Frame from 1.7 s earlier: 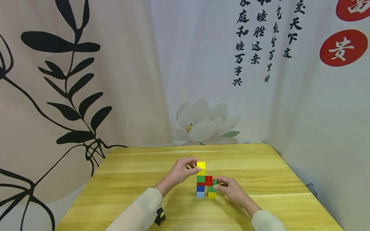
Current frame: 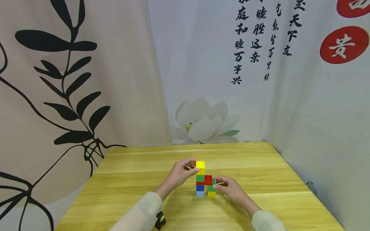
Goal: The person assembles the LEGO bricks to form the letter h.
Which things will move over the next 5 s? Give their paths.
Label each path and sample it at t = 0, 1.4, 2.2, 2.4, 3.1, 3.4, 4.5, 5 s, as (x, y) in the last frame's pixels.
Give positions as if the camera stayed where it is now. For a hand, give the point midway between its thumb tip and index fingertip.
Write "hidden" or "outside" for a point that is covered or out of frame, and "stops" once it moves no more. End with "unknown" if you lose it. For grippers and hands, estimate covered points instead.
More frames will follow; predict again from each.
yellow square LEGO brick: (201, 167) (200, 165) (197, 159) (195, 158) (192, 157) (191, 158) (191, 161) (191, 163)
multicolored LEGO brick structure: (204, 184) (204, 181) (201, 176) (200, 175) (197, 174) (196, 175) stops
left hand: (196, 165) (194, 167) (191, 162) (189, 161) (186, 161) (185, 163) (186, 167) (186, 169)

